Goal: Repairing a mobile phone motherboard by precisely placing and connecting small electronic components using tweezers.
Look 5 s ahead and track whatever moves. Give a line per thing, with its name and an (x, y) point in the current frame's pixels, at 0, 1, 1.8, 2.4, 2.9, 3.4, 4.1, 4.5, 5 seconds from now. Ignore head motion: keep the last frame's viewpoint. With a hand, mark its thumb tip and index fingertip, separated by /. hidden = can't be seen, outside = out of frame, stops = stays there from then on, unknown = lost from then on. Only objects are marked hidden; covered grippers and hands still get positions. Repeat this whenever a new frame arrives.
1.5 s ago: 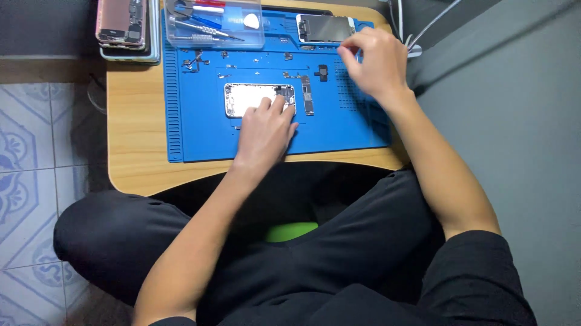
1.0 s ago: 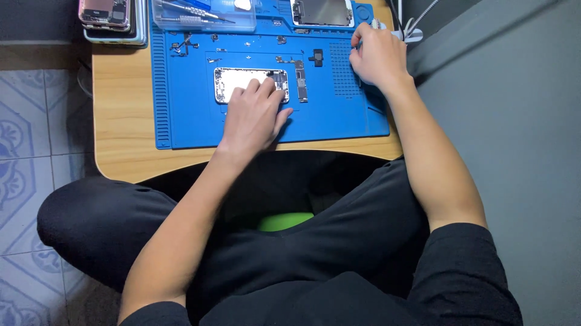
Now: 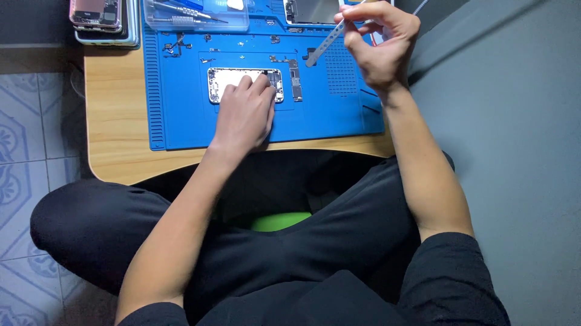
curved metal tweezers: (332, 36) (333, 35) (250, 94) (230, 96) (231, 96) (278, 61) (285, 60) (294, 60) (292, 62)
small metal phone bracket: hidden hidden (216, 109) hidden hidden (249, 73) (251, 73) (255, 71) (259, 72)
left hand: (269, 100)/(266, 95) (273, 93)/(270, 76) (207, 39)/(203, 31) (211, 41)/(211, 38) (216, 47)/(214, 42) (239, 71)/(236, 73) (246, 72)/(251, 77) (249, 70)/(257, 76) (253, 70)/(260, 80)
right hand: (346, 31)/(342, 15) (308, 43)/(308, 34) (233, 104)/(232, 100) (221, 107)/(221, 102) (221, 109)/(221, 101) (258, 70)/(260, 68) (263, 67)/(266, 65) (274, 66)/(275, 62) (273, 69)/(275, 65)

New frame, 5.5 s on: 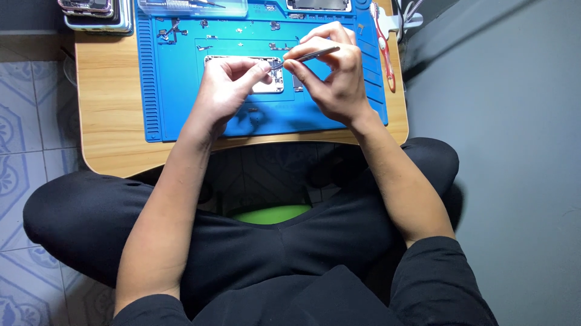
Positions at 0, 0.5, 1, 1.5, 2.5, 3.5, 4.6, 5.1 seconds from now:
curved metal tweezers: (307, 57) (314, 51) (322, 44) (321, 45) (314, 62) (309, 64) stops
right hand: (285, 66)/(288, 61) (292, 60)/(293, 55) (301, 51)/(300, 46) (301, 51)/(298, 45) (286, 68)/(290, 65) (286, 66)/(289, 65) stops

